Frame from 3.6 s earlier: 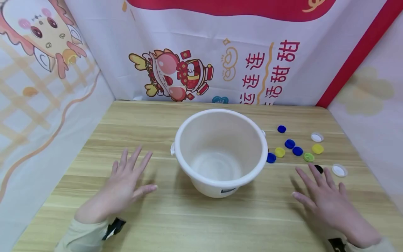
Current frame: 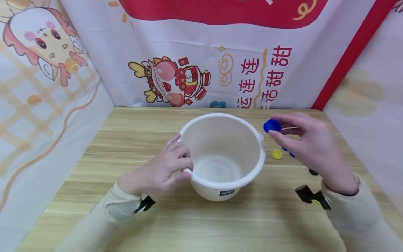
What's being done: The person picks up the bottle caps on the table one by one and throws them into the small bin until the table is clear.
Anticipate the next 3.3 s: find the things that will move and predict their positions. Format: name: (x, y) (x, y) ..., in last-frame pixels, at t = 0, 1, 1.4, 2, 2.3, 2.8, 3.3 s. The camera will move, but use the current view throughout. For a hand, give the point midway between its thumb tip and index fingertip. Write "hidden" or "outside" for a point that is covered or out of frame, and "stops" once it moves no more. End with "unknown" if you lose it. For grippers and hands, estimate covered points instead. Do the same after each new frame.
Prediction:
blue bottle cap: (272, 127) (236, 121) (233, 121) (232, 180) stops
right hand: (267, 127) (229, 123) (227, 123) (244, 118) (267, 111) (271, 127) (260, 145)

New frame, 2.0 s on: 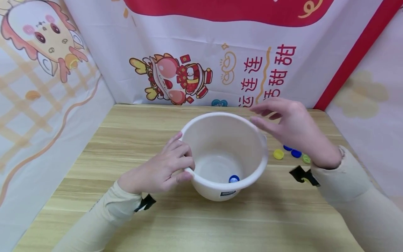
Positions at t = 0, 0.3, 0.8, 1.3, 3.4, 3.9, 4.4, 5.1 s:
right hand: (247, 117) (270, 111) (274, 127) (262, 145) unknown

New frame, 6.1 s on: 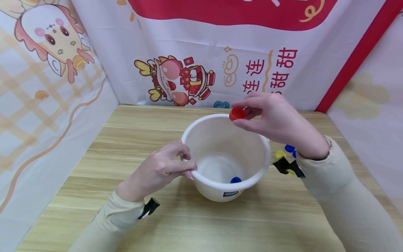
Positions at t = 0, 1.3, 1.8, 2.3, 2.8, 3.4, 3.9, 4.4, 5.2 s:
red bottle cap: (237, 114) (221, 172) stops
right hand: (231, 117) (232, 115) (267, 114) (281, 142) (275, 153) stops

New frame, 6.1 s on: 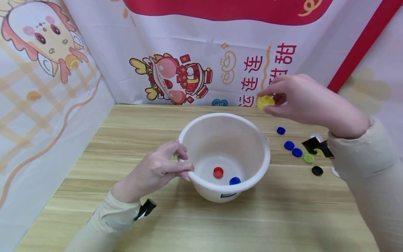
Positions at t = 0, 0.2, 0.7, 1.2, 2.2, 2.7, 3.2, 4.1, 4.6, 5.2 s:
yellow bottle cap: (265, 103) (252, 104) (242, 106) (234, 132) (223, 163) stops
white bottle cap: (336, 172) (336, 172) (336, 172) (336, 172) (336, 172) (336, 172) (336, 172) (336, 168) (337, 168) (336, 161)
right hand: (258, 107) (244, 107) (233, 110) (230, 115) (274, 119) (312, 142) (330, 164) (329, 168) (329, 168) (328, 160)

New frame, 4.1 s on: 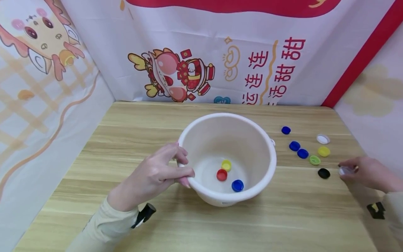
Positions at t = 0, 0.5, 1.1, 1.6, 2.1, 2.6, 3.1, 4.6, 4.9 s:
white bottle cap: (345, 172) (346, 171) (345, 164) (340, 141) (312, 120) (269, 111) (240, 111) (200, 181) (200, 181)
right hand: (336, 171) (337, 170) (336, 162) (332, 141) (302, 122) (260, 114) (231, 114) (238, 111) (273, 118)

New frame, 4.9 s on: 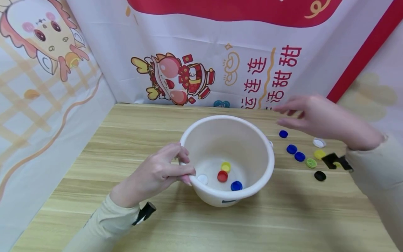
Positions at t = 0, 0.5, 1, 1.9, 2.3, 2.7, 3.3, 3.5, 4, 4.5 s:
black bottle cap: (320, 176) (320, 176) (320, 175) (319, 174) (316, 169) (309, 156) (289, 129) (283, 125) (270, 124) (266, 124)
right hand: (272, 120) (312, 156) (315, 175) (314, 176) (310, 171) (304, 158) (286, 135) (280, 130) (268, 129) (263, 128)

